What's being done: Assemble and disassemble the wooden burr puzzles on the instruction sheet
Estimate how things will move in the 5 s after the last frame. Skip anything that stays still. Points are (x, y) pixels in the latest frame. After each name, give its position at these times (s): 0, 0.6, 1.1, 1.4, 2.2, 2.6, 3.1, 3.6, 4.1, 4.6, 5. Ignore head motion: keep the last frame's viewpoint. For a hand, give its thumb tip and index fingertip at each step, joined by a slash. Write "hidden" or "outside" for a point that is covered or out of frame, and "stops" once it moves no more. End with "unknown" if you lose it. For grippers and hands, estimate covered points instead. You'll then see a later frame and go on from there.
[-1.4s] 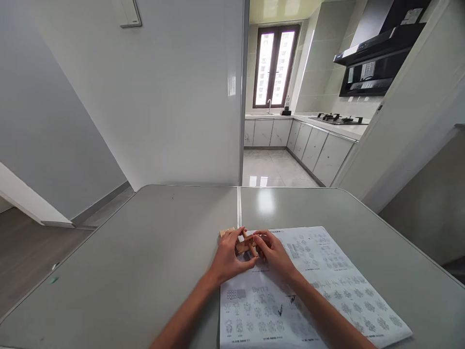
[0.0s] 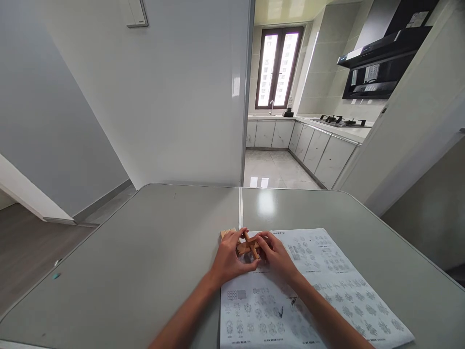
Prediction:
brown notched wooden puzzle slat: (248, 244) (248, 244) (255, 243) (255, 243) (256, 242) (258, 238) (260, 229) (261, 229) (253, 234) (251, 244) (251, 244)
brown notched wooden puzzle slat: (256, 250) (255, 249) (249, 241) (249, 241) (250, 238) (251, 245) (252, 246) (235, 242) (236, 242) (221, 242) (221, 242)
brown slotted wooden puzzle slat: (248, 240) (248, 238) (246, 238) (246, 238) (245, 237) (249, 229) (257, 227) (259, 229) (251, 235) (248, 243) (248, 244)
left hand: (256, 262)/(252, 232) (256, 261)/(250, 228) (253, 257)/(249, 228) (254, 257)/(252, 233) (257, 253)/(255, 236) (255, 247)/(256, 243) (254, 246)/(257, 244) (234, 229)/(235, 234) (232, 229)/(234, 225) (260, 263)/(247, 223) (258, 261)/(248, 227)
right hand: (259, 237)/(256, 242) (258, 236)/(255, 242) (261, 235)/(261, 241) (262, 234)/(262, 240) (263, 234)/(262, 240) (263, 233)/(263, 240) (269, 229)/(269, 234) (271, 228)/(271, 233) (264, 232)/(265, 238) stops

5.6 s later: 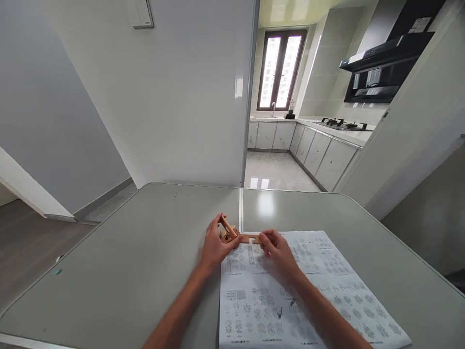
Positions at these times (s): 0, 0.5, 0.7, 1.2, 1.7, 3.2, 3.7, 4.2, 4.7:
brown notched wooden puzzle slat: (250, 238) (244, 249) (243, 255) (244, 236) (241, 237) (233, 232) stops
brown slotted wooden puzzle slat: (229, 228) (230, 232) (230, 233) (229, 236) (227, 238) (233, 240) stops
left hand: (239, 235)/(224, 213) (242, 237)/(229, 219) (240, 236)/(228, 220) (243, 242)/(230, 221) (243, 245)/(229, 219) (198, 217)/(208, 219) (204, 217)/(210, 222) (209, 219)/(213, 223) (211, 221)/(214, 225)
right hand: (263, 234)/(263, 240) (251, 244)/(252, 249) (253, 244)/(253, 249) (260, 236)/(256, 237) (254, 237)/(250, 235) (266, 237)/(263, 241) (263, 240)/(262, 247) stops

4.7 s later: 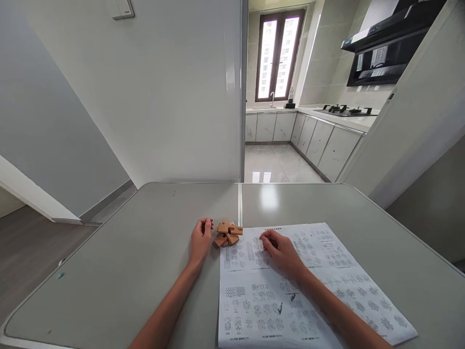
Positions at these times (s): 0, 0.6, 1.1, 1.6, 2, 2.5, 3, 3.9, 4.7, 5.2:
brown notched wooden puzzle slat: (230, 229) (230, 229) (234, 231) (234, 232) (233, 232) (232, 230) (233, 229) (235, 234) stops
left hand: (209, 220)/(212, 223) (234, 236)/(227, 220) (241, 243)/(234, 226) (238, 241)/(232, 225) (238, 242)/(231, 225) (236, 242)/(229, 225) (234, 241)/(232, 228) (231, 241)/(232, 231) (231, 240)/(234, 233) (228, 240)/(236, 233)

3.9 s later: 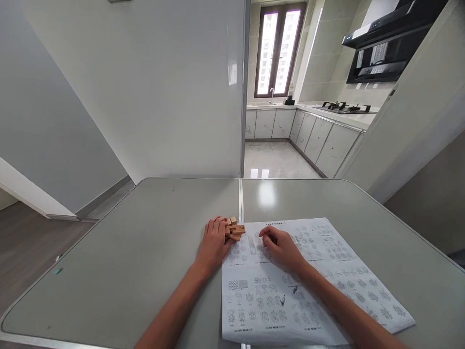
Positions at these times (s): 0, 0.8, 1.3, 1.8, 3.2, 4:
brown notched wooden puzzle slat: (236, 229) (238, 230) (239, 231) (232, 226) (257, 248) (262, 241)
brown notched wooden puzzle slat: hidden hidden hidden hidden (239, 237) (245, 251)
brown slotted wooden puzzle slat: (234, 237) (235, 236) (236, 236) (230, 232) (245, 230) (240, 248)
left hand: (232, 236)/(233, 226) (232, 234)/(235, 228) (229, 234)/(237, 227) (221, 230)/(228, 224) (246, 238)/(248, 245) (252, 251)/(254, 246)
right hand: (266, 237)/(262, 241) (265, 236)/(261, 240) (265, 236)/(261, 240) (264, 236)/(261, 240) (264, 234)/(262, 239) (270, 228)/(270, 235)

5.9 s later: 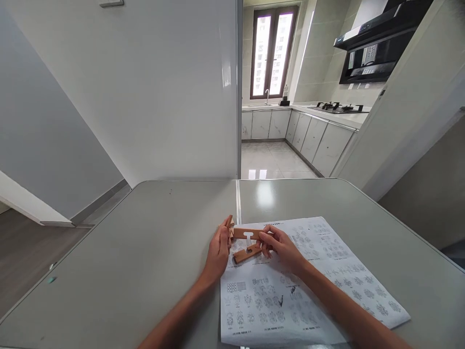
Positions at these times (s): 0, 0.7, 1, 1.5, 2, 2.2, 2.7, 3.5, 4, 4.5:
brown notched wooden puzzle slat: (247, 254) (247, 254) (247, 253) (247, 251) (249, 242) stops
brown notched wooden puzzle slat: (248, 234) (246, 269) stops
brown slotted wooden puzzle slat: hidden (230, 225) (232, 227) (230, 229) (230, 228) (235, 230) (235, 232) (241, 235) (240, 235) (245, 241)
right hand: (260, 233)/(264, 241) (256, 261)/(264, 266) (258, 254)/(259, 255) (255, 253)/(249, 245) (257, 243)/(260, 251) (257, 242)/(258, 249) (256, 241)/(257, 248) (256, 245)/(257, 252) (256, 244)/(257, 254) (255, 246)/(252, 253)

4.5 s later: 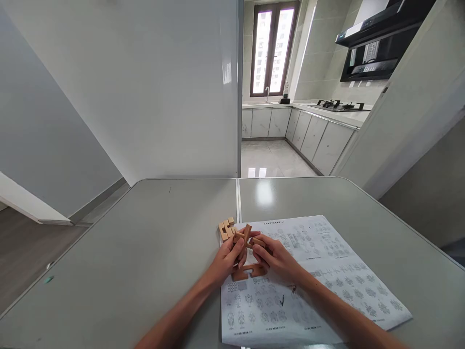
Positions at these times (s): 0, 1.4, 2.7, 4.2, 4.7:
brown notched wooden puzzle slat: (248, 240) (242, 243) (250, 271) stops
brown notched wooden puzzle slat: (248, 271) (248, 262) (258, 246) (240, 255) (240, 259)
brown slotted wooden puzzle slat: (245, 239) (231, 238) (246, 255) (251, 252) (252, 257)
left hand: (244, 238)/(255, 231) (230, 225)/(241, 228) (247, 241)/(250, 256) (240, 235)/(245, 249) (244, 240)/(248, 249)
right hand: (255, 245)/(252, 251) (248, 265)/(257, 267) (261, 239)/(257, 247) (254, 248)/(251, 246) (253, 249)/(259, 251)

